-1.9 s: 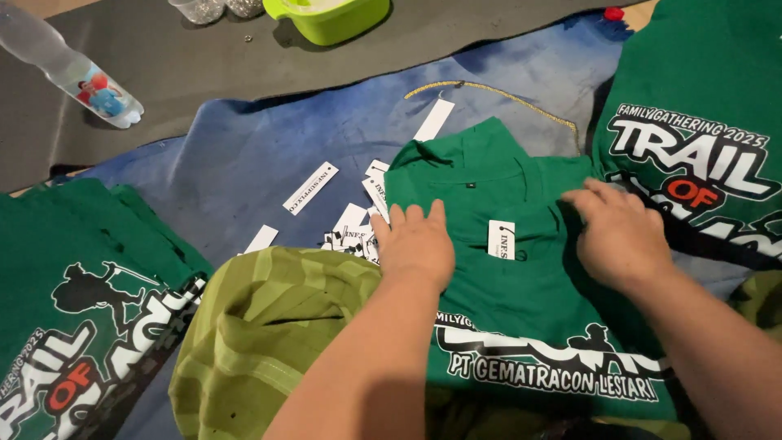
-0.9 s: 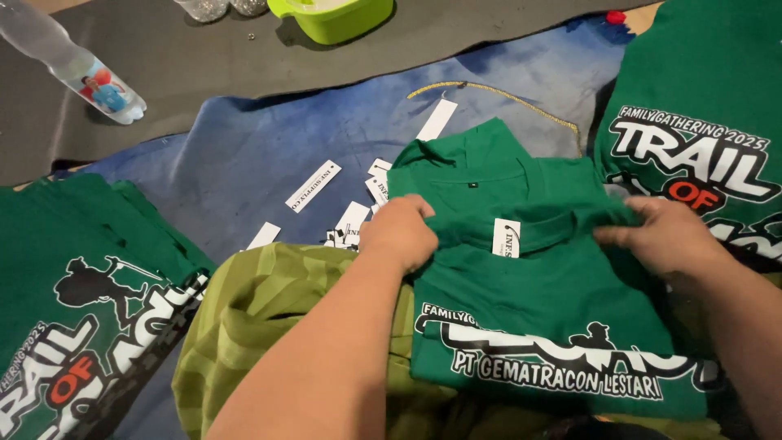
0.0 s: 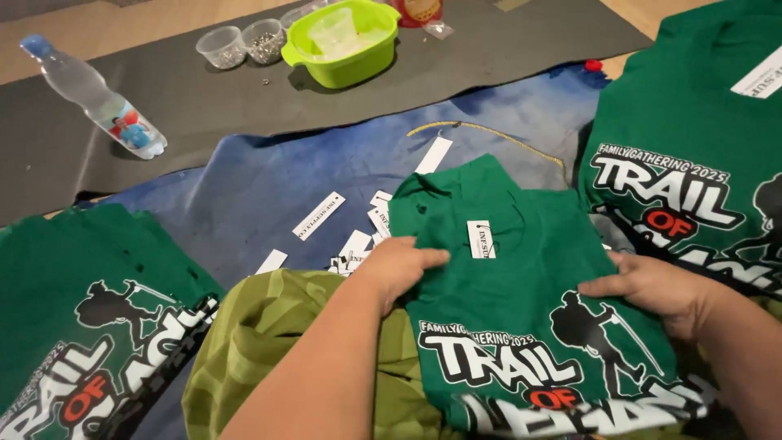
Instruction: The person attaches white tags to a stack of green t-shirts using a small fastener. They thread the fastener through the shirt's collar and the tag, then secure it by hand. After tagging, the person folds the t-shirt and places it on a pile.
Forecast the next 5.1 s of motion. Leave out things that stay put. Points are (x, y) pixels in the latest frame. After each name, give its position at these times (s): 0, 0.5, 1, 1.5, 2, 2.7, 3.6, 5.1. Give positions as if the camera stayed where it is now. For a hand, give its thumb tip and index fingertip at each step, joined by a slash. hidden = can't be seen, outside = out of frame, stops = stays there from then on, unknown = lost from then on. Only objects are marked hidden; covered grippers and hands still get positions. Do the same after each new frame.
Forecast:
green printed t-shirt: (525, 318) (459, 286) (216, 307) (109, 322) (106, 323) (86, 338) stops
left hand: (441, 259)/(445, 258) (323, 261)/(334, 221) outside outside (65, 362)/(15, 339) (70, 350)/(16, 339) (394, 274)/(397, 267) (528, 389)/(512, 375)
right hand: (589, 293)/(570, 281) (459, 228)/(437, 209) (112, 280)/(87, 240) outside (64, 360)/(42, 336) (123, 362)/(100, 312) (421, 274)/(415, 275) (553, 249)/(555, 255)

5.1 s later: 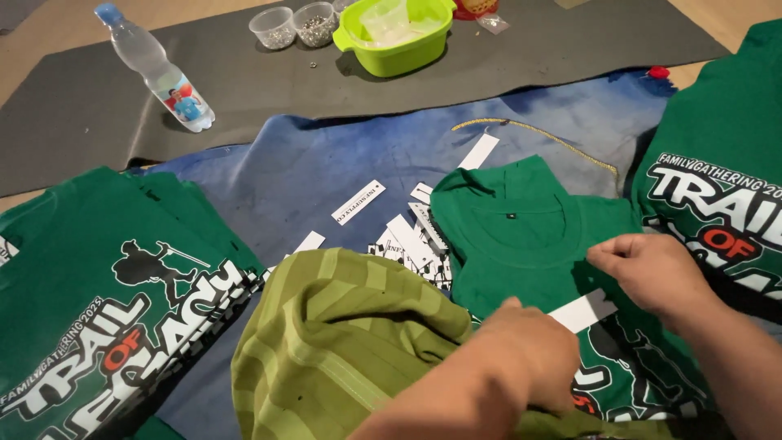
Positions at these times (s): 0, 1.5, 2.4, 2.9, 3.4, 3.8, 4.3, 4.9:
green printed t-shirt: (556, 281) (559, 295) (555, 321) stops
white hang tag with black fastener: (582, 313) (617, 341) (584, 357) stops
left hand: (557, 406)/(540, 387) (619, 392)/(581, 395) (517, 258)/(517, 254) (519, 249)/(518, 256) (513, 252)/(517, 257) stops
right hand: (597, 259)/(599, 266) (591, 270)/(579, 255) (545, 257)/(545, 254) (543, 262)/(543, 258) (542, 263)/(543, 256) (543, 264)/(545, 259) (541, 263)/(544, 259) (538, 265)/(537, 258)

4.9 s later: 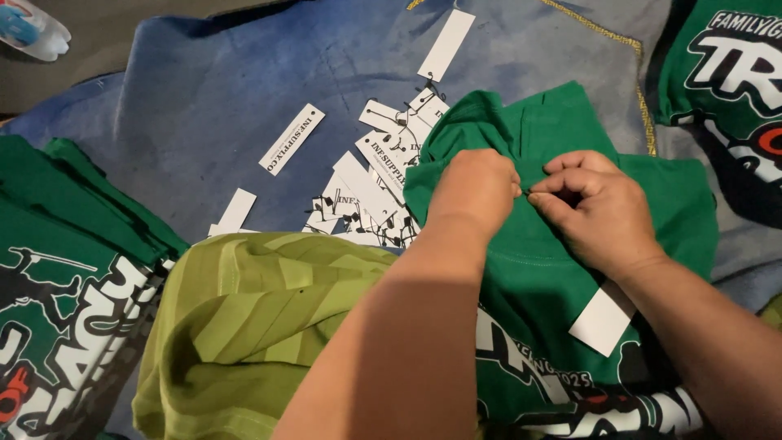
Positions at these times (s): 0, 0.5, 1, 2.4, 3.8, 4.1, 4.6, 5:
green printed t-shirt: (556, 271) (558, 271) (554, 273) (555, 270) (560, 313) stops
white hang tag with black fastener: (604, 319) (605, 320) (604, 318) (606, 318) (560, 247) (552, 247) (567, 235) (539, 246)
left hand: (507, 191)/(511, 189) (511, 191)/(513, 188) (504, 193)/(510, 192) (493, 176)/(506, 193) (444, 256)/(460, 261) (439, 261)/(455, 268) (437, 264)/(458, 276) (491, 279)/(498, 298)
right hand: (541, 201)/(539, 192) (534, 200)/(534, 192) (540, 202)/(544, 199) (528, 190)/(527, 189) (552, 264)/(576, 260) (544, 242)/(550, 228) (574, 238)/(560, 216) (537, 234)/(534, 217)

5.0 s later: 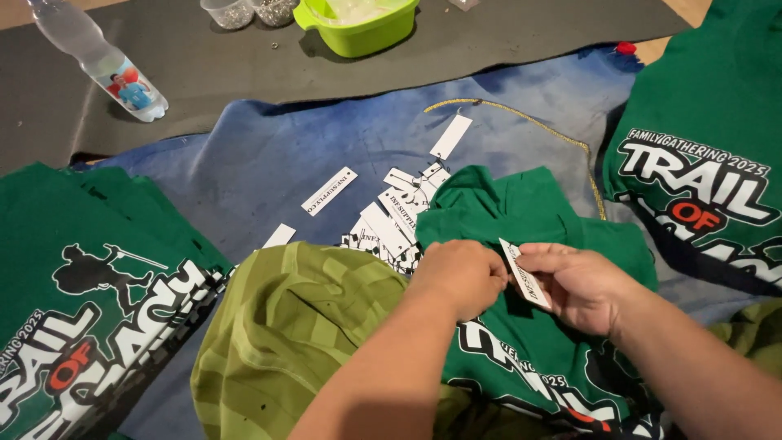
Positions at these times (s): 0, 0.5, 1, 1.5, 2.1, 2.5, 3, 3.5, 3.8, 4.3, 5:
white hang tag with black fastener: (524, 273) (517, 264) (536, 274) (535, 274) (523, 266) (527, 268) (527, 250) (537, 238) (539, 239) (540, 238) (517, 264)
left hand: (486, 278)/(491, 296) (488, 265)/(492, 283) (468, 265)/(474, 274) (502, 282)/(497, 289) (526, 302)/(514, 303) (523, 306)/(514, 307) (483, 275)/(501, 253) (493, 279)/(496, 275) (476, 266)/(490, 259) (480, 267)/(495, 262) (442, 251)/(442, 229)
right hand: (522, 261)/(521, 251) (527, 256)/(532, 243) (539, 254)/(543, 251) (537, 252)/(542, 249) (532, 256)/(526, 254) (531, 256)/(521, 251) (530, 246)/(533, 238) (550, 241)/(548, 244) (549, 242)/(545, 244) (548, 242)/(548, 244) (578, 257)/(548, 218)

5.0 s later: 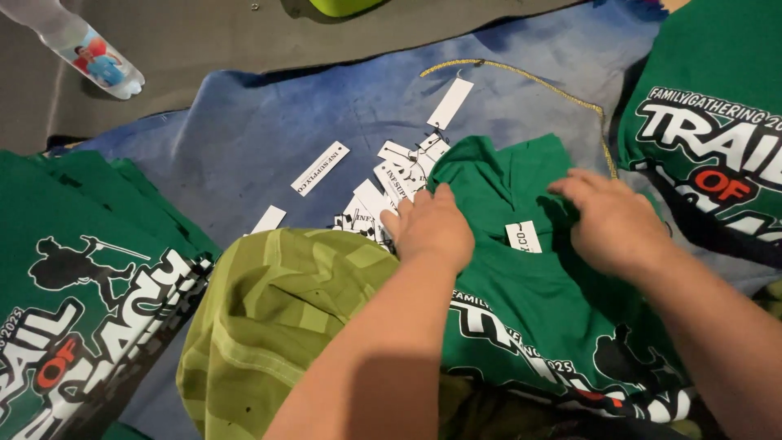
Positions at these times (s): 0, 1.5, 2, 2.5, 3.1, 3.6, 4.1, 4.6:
green printed t-shirt: (544, 287) (531, 278) (512, 172) (486, 131) (488, 127) (473, 131) stops
white hang tag with black fastener: (523, 238) (536, 238) (505, 129) (476, 85) (482, 80) (468, 88) (465, 90) (472, 95)
left hand: (442, 227)/(442, 203) (456, 224)/(440, 194) (438, 96)/(441, 78) (411, 131)/(401, 130) (401, 121)/(390, 118) (403, 85)/(409, 52) (415, 69)/(424, 72) (410, 94)/(411, 100)
right hand: (589, 230)/(557, 189) (554, 226)/(556, 209) (549, 103)/(542, 90) (567, 108)/(569, 79) (554, 94)/(582, 72) (525, 108)/(536, 39) (521, 99)/(503, 80) (517, 122)/(518, 109)

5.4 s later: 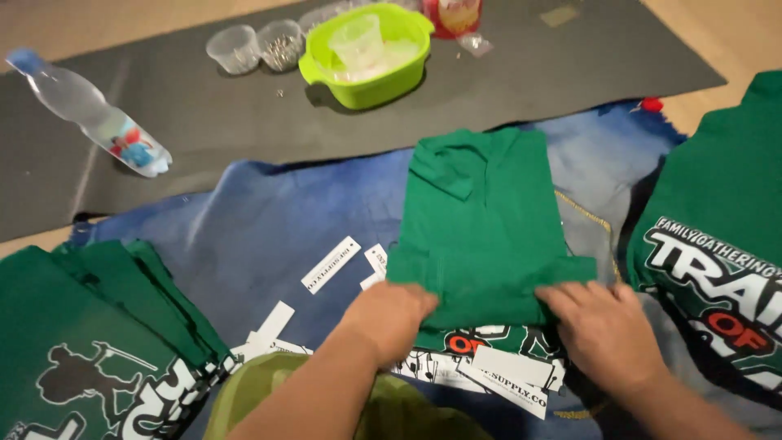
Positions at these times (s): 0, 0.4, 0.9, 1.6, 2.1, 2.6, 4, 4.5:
green printed t-shirt: (483, 244) (476, 256) (459, 224) (466, 224) (461, 248) (482, 257) stops
left hand: (397, 327)/(425, 311) (419, 284)/(423, 277) (430, 181)/(425, 163) (390, 121)/(387, 126) (401, 182)/(407, 175) (428, 271)/(406, 239) (406, 314)/(429, 276) (434, 315)/(439, 298)
right hand: (564, 318)/(543, 288) (529, 299)/(541, 287) (466, 185)/(475, 160) (481, 138)/(463, 96) (526, 203)/(523, 178) (536, 232)/(536, 206) (574, 309)/(588, 328) (577, 297)/(579, 304)

